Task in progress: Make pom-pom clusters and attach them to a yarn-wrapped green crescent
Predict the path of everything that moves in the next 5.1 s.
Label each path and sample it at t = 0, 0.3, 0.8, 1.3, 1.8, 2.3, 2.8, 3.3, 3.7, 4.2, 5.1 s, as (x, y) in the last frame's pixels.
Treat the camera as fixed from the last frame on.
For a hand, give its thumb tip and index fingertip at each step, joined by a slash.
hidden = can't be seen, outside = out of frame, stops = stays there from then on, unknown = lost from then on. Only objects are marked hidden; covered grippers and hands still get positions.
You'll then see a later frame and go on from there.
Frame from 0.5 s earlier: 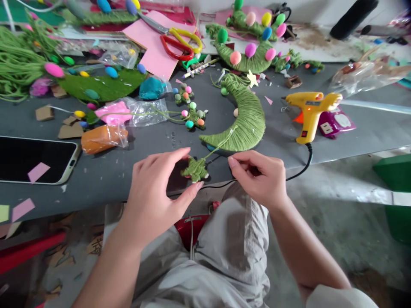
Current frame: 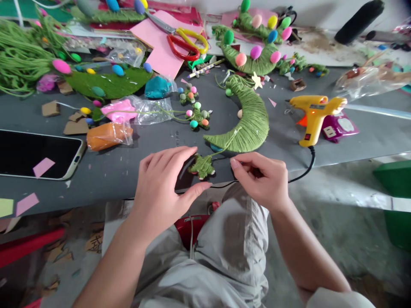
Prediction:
left hand: (204, 180)/(198, 153) (196, 187)/(201, 173) (194, 187)/(203, 173) (195, 186)/(203, 173) (195, 186)/(203, 174) (195, 186)/(203, 174) (196, 185)/(202, 174) (197, 186)/(202, 175) (194, 186)/(199, 177) (189, 186)/(196, 177) (185, 181)/(188, 176)
right hand: (235, 166)/(234, 167) (226, 176)/(217, 161) (221, 180)/(208, 161) (221, 173)/(210, 157) (221, 175)/(209, 159) (222, 178)/(213, 151) (219, 179)/(208, 160) (218, 180)/(208, 163) (215, 186)/(203, 167) (213, 187)/(201, 169) (226, 181)/(228, 186)

